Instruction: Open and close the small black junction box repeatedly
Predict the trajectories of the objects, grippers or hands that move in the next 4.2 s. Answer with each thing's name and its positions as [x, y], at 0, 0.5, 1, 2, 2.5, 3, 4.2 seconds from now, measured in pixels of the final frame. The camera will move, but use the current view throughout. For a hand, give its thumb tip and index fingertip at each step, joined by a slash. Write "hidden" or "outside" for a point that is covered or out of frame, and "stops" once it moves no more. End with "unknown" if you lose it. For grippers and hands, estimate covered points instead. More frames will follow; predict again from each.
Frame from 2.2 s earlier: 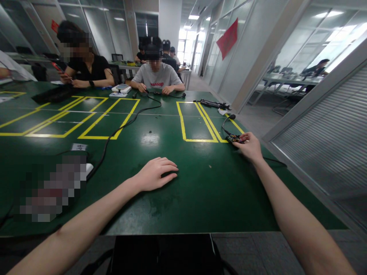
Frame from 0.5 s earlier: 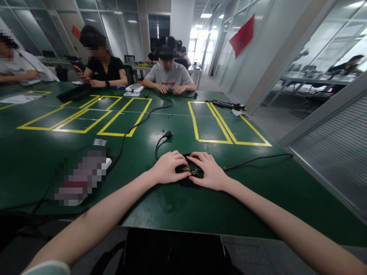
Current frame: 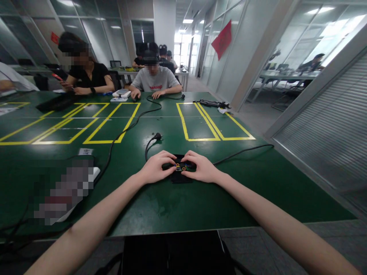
small circuit board with black power cord: [181, 167] [180, 162] [180, 158] [182, 171] [181, 170] [181, 164] [182, 164]
black junction box base: [182, 179] [182, 179] [182, 179] [182, 179] [182, 179] [183, 169] [182, 167]
left hand: [176, 167]/[176, 168] [170, 164]/[172, 164] [171, 159]/[171, 159] [174, 173]/[170, 171] [172, 172]/[169, 173] [172, 165]/[172, 168] [172, 158]/[171, 156]
right hand: [182, 172]/[181, 165] [181, 167]/[180, 161] [189, 155]/[201, 162] [191, 165]/[206, 169] [191, 169]/[207, 173] [190, 161]/[192, 163] [189, 155]/[191, 155]

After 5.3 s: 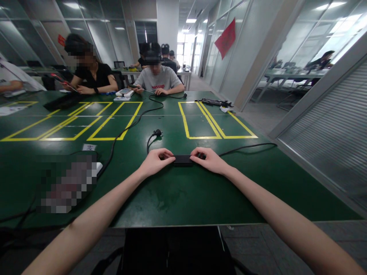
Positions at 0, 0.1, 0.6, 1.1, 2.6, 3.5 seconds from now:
black junction box cover: [182, 160] [182, 160] [183, 162] [183, 162] [185, 163] [185, 170]
black junction box base: [182, 164] [182, 165] [183, 166] [183, 167] [185, 167] [186, 173]
left hand: [175, 159]/[174, 158] [176, 160]/[174, 158] [179, 166]/[175, 162] [178, 168]/[177, 162] [184, 169]/[183, 161] [186, 176]/[182, 168]
right hand: [190, 157]/[192, 160] [189, 158]/[192, 160] [189, 164]/[192, 161] [189, 167]/[192, 165] [187, 169]/[187, 164] [187, 174]/[189, 167]

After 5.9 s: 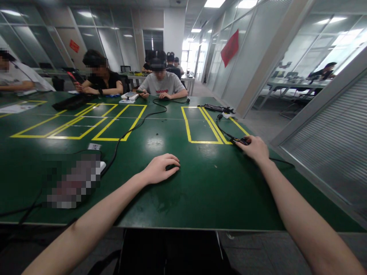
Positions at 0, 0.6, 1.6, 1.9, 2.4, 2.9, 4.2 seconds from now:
small circuit board with black power cord: [243, 141] [241, 143] [186, 165] [186, 166] [185, 169] [186, 167] [184, 170]
black junction box cover: [239, 142] [230, 144] [196, 153] [182, 156] stops
black junction box base: [238, 146] [234, 147] [185, 182] stops
left hand: [178, 169]/[180, 169] [179, 169]/[181, 170] [184, 179]/[186, 161] [181, 172]/[183, 166] [181, 173]/[180, 168] [178, 168]/[180, 164] [174, 169]/[176, 171]
right hand: [235, 142]/[242, 138] [234, 144]/[237, 143] [188, 183]/[181, 161] [188, 181]/[182, 161] [189, 173]/[185, 165] [190, 171]/[188, 166] [192, 168]/[194, 171]

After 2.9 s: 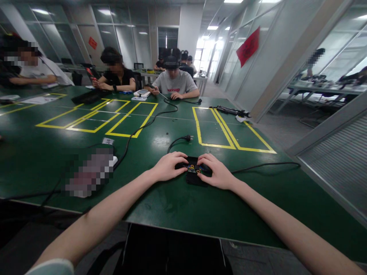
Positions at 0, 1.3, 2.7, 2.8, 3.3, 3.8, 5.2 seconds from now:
black junction box base: [196, 180] [196, 180] [194, 173] stops
left hand: [187, 169]/[189, 165] [182, 170]/[184, 172] [183, 166]/[181, 169] [183, 166]/[181, 169] [186, 164]/[180, 168] [184, 161]/[182, 165] [182, 158]/[182, 159]
right hand: [198, 173]/[197, 168] [201, 171]/[203, 174] [196, 163]/[205, 172] [196, 161]/[204, 171] [196, 160]/[202, 168] [196, 159]/[202, 169] [198, 157]/[198, 157]

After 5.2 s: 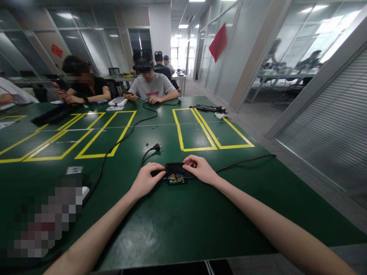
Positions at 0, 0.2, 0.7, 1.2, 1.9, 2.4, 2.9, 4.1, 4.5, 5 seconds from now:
black junction box cover: [175, 168] [174, 170] [175, 171] [176, 178] [177, 186] [179, 187] [182, 187] [177, 186] [222, 131] [253, 133]
black junction box base: [177, 183] [177, 183] [177, 183] [177, 183] [178, 191] [180, 191] [183, 192] [179, 189] [220, 134] [251, 136]
left hand: [165, 171]/[166, 171] [165, 170]/[165, 171] [166, 171]/[166, 171] [171, 178]/[170, 175] [179, 195]/[167, 190] [179, 193]/[173, 189] [178, 190]/[184, 178] [179, 189]/[179, 178] [175, 190]/[179, 187] [175, 190]/[178, 187]
right hand: [182, 166]/[182, 165] [181, 168]/[180, 164] [183, 170]/[181, 168] [181, 179]/[180, 176] [178, 194]/[180, 186] [178, 197]/[186, 187] [178, 178]/[189, 191] [180, 190]/[184, 182] [222, 129]/[230, 134] [251, 136]/[256, 137]

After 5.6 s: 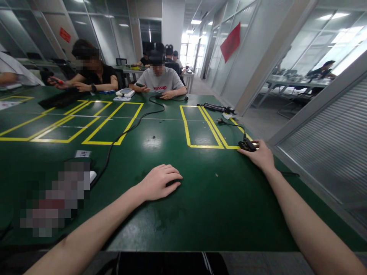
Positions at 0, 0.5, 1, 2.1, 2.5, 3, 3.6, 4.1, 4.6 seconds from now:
small circuit board with black power cord: [246, 145] [246, 148] hidden hidden [207, 158] [185, 191] [180, 176] [181, 176] [179, 172]
black junction box cover: [249, 144] [252, 147] hidden hidden hidden hidden [180, 166] [179, 163] [179, 163]
black junction box base: [244, 147] [244, 150] hidden hidden [202, 162] [185, 187] stops
left hand: [180, 183]/[182, 181] [180, 183]/[182, 182] [180, 183]/[182, 182] [180, 183]/[181, 184] [179, 182]/[183, 179] [185, 198]/[181, 185] [176, 180]/[175, 173] [172, 178]/[174, 176] [172, 173]/[173, 166]
right hand: [238, 148]/[250, 145] [252, 144]/[253, 144] unknown

